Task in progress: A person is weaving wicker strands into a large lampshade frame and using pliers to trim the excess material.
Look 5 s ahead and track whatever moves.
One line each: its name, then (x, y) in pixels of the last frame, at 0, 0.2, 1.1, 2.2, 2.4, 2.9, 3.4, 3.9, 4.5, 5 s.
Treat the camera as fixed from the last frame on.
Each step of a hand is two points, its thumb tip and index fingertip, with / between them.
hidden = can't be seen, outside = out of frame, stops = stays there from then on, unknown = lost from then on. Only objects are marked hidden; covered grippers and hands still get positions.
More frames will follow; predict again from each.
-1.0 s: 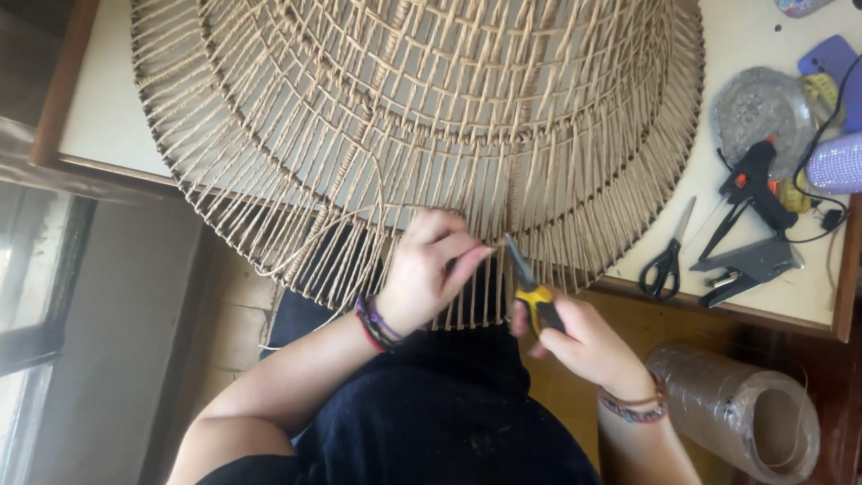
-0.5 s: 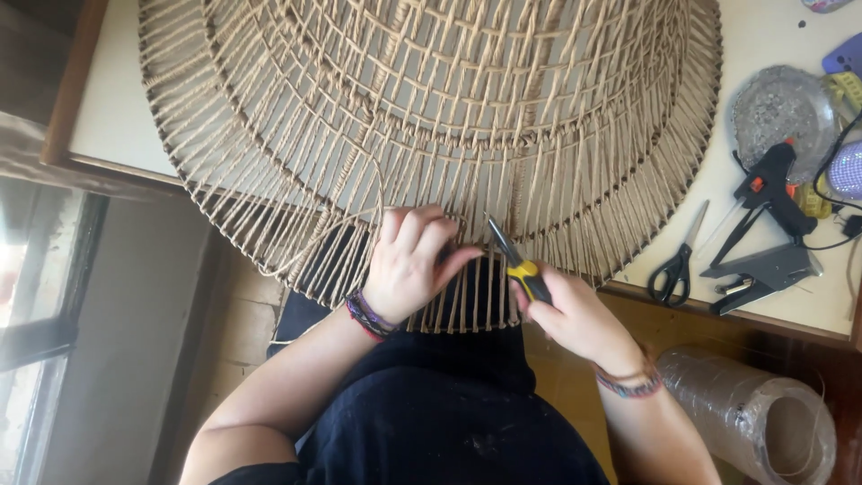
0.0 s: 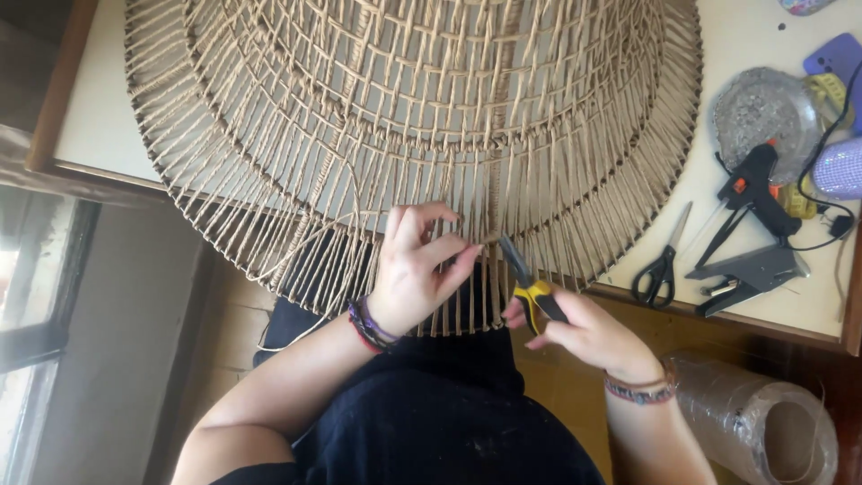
yellow and black needle-nose pliers: (531, 290) (518, 272) (574, 245) (425, 282) (514, 291) (462, 292) (533, 287) (494, 293) (484, 279) (490, 264)
large woven wicker lampshade: (415, 129) (416, 131) (417, 129) (373, 137) (370, 131) (381, 131) (386, 126) (392, 133) stops
long loose wicker strand: (353, 214) (350, 215) (313, 221) (219, 165) (227, 158) (230, 154) (232, 152) (232, 157) (228, 154) (221, 151)
left hand: (476, 243)/(463, 255) (462, 234)/(450, 247) (436, 254)/(397, 191) (384, 234)/(372, 234) (373, 253)/(359, 228) (401, 229)/(394, 237) (402, 251)/(380, 231) (436, 238)/(422, 247) (433, 231)/(417, 251) (436, 231)/(422, 247)
right hand: (544, 325)/(512, 305) (539, 307)/(506, 296) (569, 273)/(580, 246) (435, 319)/(406, 306) (500, 317)/(507, 298) (476, 329)/(449, 305) (529, 324)/(530, 293) (512, 327)/(478, 315) (510, 316)/(471, 306) (522, 296)/(485, 291)

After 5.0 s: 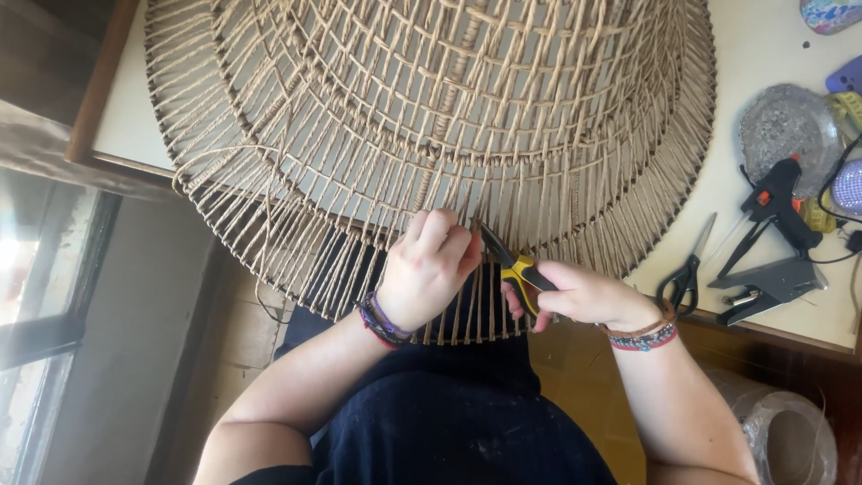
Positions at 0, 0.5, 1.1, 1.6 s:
yellow and black needle-nose pliers: (517, 268) (555, 259) (504, 307) (399, 275)
long loose wicker strand: (269, 150) (273, 151) (273, 176) (255, 163)
left hand: (469, 235)/(455, 250) (477, 258)/(455, 250) (503, 299)/(522, 289) (410, 286)/(405, 275)
right hand: (549, 301)/(511, 295) (564, 284)/(556, 268) (507, 324)/(514, 291) (504, 236)/(518, 248)

